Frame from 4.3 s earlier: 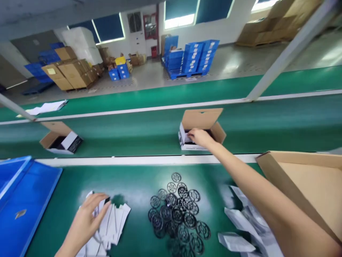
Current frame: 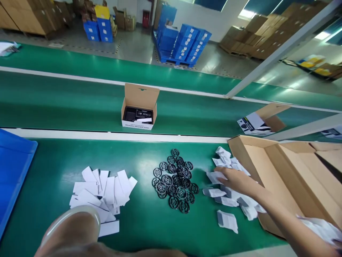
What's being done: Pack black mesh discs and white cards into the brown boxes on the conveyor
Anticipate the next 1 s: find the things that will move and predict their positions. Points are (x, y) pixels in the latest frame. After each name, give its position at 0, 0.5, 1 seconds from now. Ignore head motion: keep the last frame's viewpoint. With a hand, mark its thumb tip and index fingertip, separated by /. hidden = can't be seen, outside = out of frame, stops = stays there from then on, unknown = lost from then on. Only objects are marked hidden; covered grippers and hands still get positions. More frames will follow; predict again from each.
white wrapped packet: (216, 177) (169, 117) (151, 115)
right hand: (220, 176)/(214, 171) (172, 116)/(170, 108) (153, 113)/(151, 114)

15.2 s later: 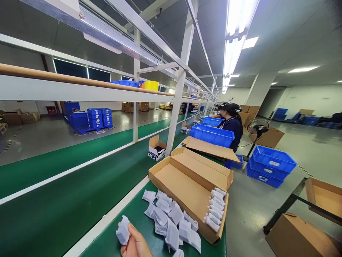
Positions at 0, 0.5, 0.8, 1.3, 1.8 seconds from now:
white card: hidden hidden hidden (10, 244) (51, 224)

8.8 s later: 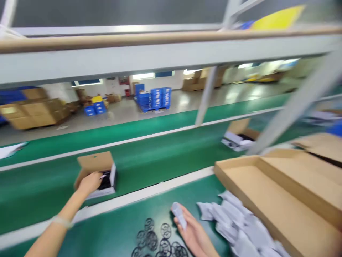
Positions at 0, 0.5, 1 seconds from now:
white wrapped packet: (178, 214) (163, 193) (119, 167)
white card: (103, 176) (115, 178) (126, 179)
right hand: (181, 216)/(178, 206) (165, 195)/(163, 181) (119, 168)/(118, 162)

